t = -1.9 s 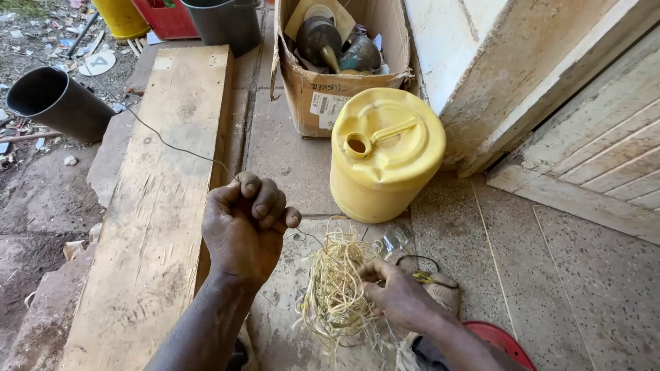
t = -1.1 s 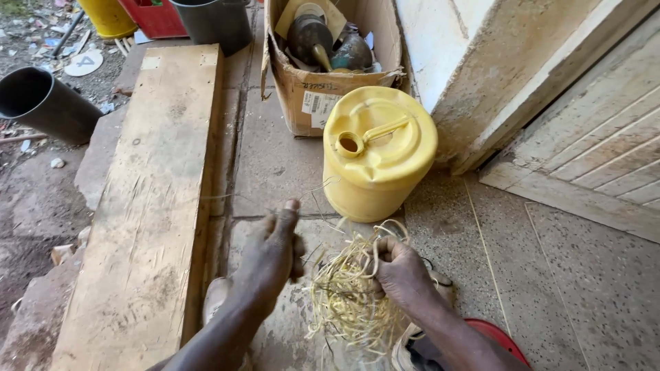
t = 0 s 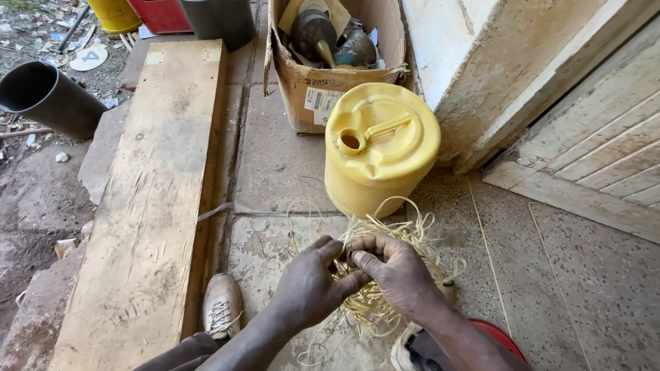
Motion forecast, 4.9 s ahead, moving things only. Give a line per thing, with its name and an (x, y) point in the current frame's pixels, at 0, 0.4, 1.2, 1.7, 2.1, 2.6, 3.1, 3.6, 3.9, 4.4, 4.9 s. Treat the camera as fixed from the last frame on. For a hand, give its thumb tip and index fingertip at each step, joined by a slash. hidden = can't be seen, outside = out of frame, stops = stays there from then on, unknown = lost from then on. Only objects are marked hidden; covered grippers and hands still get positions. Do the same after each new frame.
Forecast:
tangled bundle of yellowish cord and wire: (379, 276) (366, 274) (355, 290) (352, 291) (346, 258) (337, 269) (340, 253) (342, 272) (334, 271) (334, 249) (331, 247)
left hand: (374, 274)/(358, 263) (369, 271)/(352, 263) (340, 245)/(335, 254) (321, 242)/(313, 244) (287, 234)/(291, 238) (297, 242)/(298, 229) (284, 244)/(292, 247) (314, 266)/(305, 269) (318, 269)/(310, 273) (295, 249)/(280, 238) (292, 219)/(278, 211)
right hand: (356, 254)/(351, 247) (358, 253)/(362, 245) (349, 267)/(355, 259) (366, 275)/(355, 263) (401, 268)/(403, 260) (369, 260)/(358, 236) (461, 200)/(472, 242) (386, 232)/(376, 215) (339, 278)/(330, 266) (452, 215)/(440, 218) (444, 216)/(434, 216)

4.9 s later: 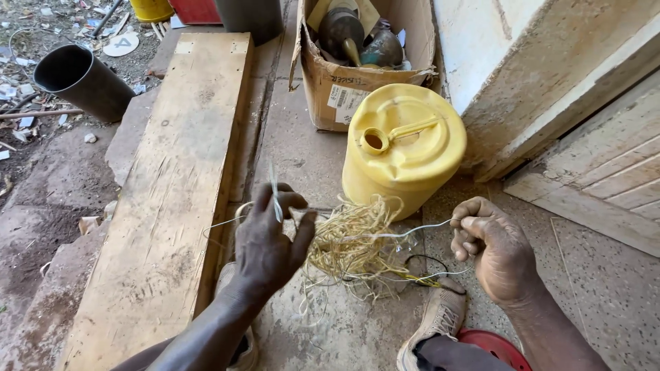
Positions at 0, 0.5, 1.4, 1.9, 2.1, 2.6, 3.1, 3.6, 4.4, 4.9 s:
tangled bundle of yellowish cord and wire: (351, 245) (357, 244) (359, 261) (343, 255) (343, 254) (335, 248) (376, 280) (371, 257) (299, 253) (336, 273)
left hand: (314, 214)/(301, 205) (329, 237)/(322, 240) (327, 239)/(325, 217) (322, 226)/(307, 206) (322, 225)/(312, 197) (279, 204)/(276, 196) (330, 243)/(322, 237) (339, 232)/(346, 237) (302, 218)/(307, 190) (338, 246)/(337, 239)
right hand: (468, 223)/(458, 222) (457, 230)/(450, 230) (390, 254)/(379, 259) (373, 260)/(365, 250) (367, 268)/(359, 255) (506, 205)/(512, 249) (585, 233)/(567, 282) (542, 216)/(539, 251) (417, 337)/(409, 334) (403, 229)/(398, 218)

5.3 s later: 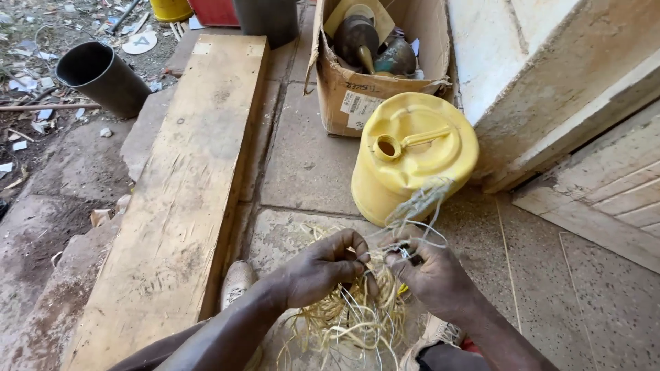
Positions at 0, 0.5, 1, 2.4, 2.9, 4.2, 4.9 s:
tangled bundle of yellowish cord and wire: (349, 305) (372, 295) (370, 297) (375, 237) (372, 249) (362, 289) (354, 299)
left hand: (362, 271)/(363, 261) (365, 270)/(362, 257) (360, 303)/(388, 241) (367, 244)/(351, 236) (368, 247)/(373, 244) (341, 222)/(362, 236) (335, 249)/(345, 257)
right hand: (386, 256)/(381, 256) (453, 223)/(450, 226) (404, 271)/(399, 252) (407, 245)/(407, 242) (413, 252)/(396, 252) (394, 250)/(400, 238) (565, 231)/(574, 219)

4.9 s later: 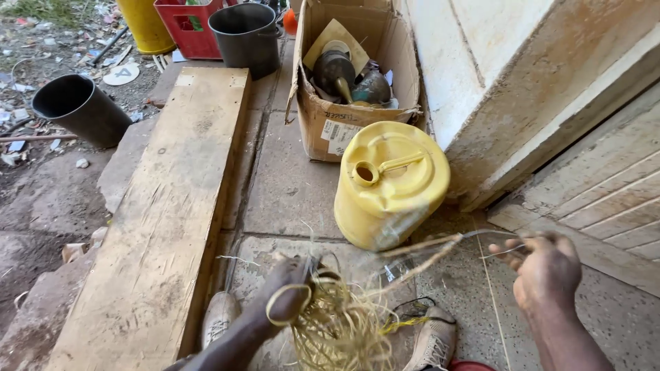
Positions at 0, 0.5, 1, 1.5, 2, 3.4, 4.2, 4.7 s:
tangled bundle of yellowish cord and wire: (338, 326) (311, 300) (326, 299) (309, 300) (306, 310) (301, 281) (312, 279) (314, 277)
left hand: (317, 276)/(328, 283) (274, 228)/(306, 249) (281, 237)/(304, 245) (255, 224)/(282, 242) (271, 238)/(288, 253) (252, 231)/(269, 226) (239, 217)/(274, 221) (240, 216)/(255, 230)
right hand: (529, 246)/(535, 236) (443, 256)/(422, 254) (408, 265)/(395, 245) (503, 225)/(497, 217) (492, 244)/(491, 204) (419, 257)/(400, 248) (409, 257)/(394, 246) (422, 258)/(406, 246)

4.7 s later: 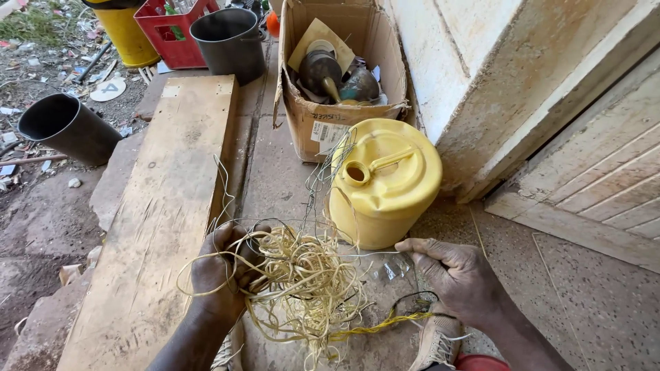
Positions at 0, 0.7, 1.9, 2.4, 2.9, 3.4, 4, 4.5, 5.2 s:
tangled bundle of yellowish cord and wire: (307, 284) (290, 296) (294, 293) (299, 290) (313, 340) outside outside outside outside
left hand: (230, 227)/(246, 241) (243, 236)/(257, 242) (246, 224)/(278, 240) (267, 235)/(294, 241) (282, 288)/(304, 279) outside outside outside outside
right hand: (416, 258)/(400, 247) (500, 242)/(486, 234) (609, 221)/(557, 217) (584, 235)/(563, 226) (651, 273)/outside outside outside outside outside

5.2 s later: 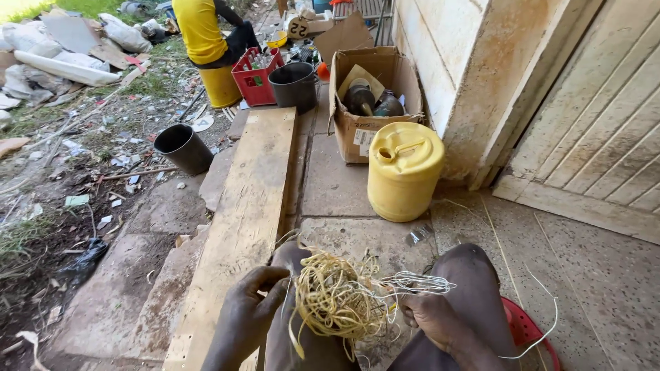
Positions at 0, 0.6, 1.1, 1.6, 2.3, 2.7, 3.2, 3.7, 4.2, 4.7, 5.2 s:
tangled bundle of yellowish cord and wire: (335, 296) (334, 299) (340, 301) (338, 311) (334, 312) (342, 330) (377, 328) (383, 335) (370, 307) (368, 302) (350, 305)
left hand: (287, 283)/(290, 278) (294, 306)/(300, 292) (294, 309)/(298, 288) (261, 272)/(278, 258) (300, 259)/(307, 238) (329, 263)/(331, 251) (390, 296)/(384, 277) (392, 302)/(391, 314) (342, 254)/(345, 259) (348, 263)/(349, 262) (328, 288)/(289, 241)
right hand: (396, 301)/(409, 311) (375, 294)/(381, 302) (383, 302)/(376, 284) (374, 308)/(372, 303) (472, 251)/(472, 238) (330, 282)/(313, 242) (381, 229)/(373, 210) (476, 209)/(484, 182) (436, 352)/(425, 337) (404, 337)/(402, 332) (439, 313)/(430, 311)

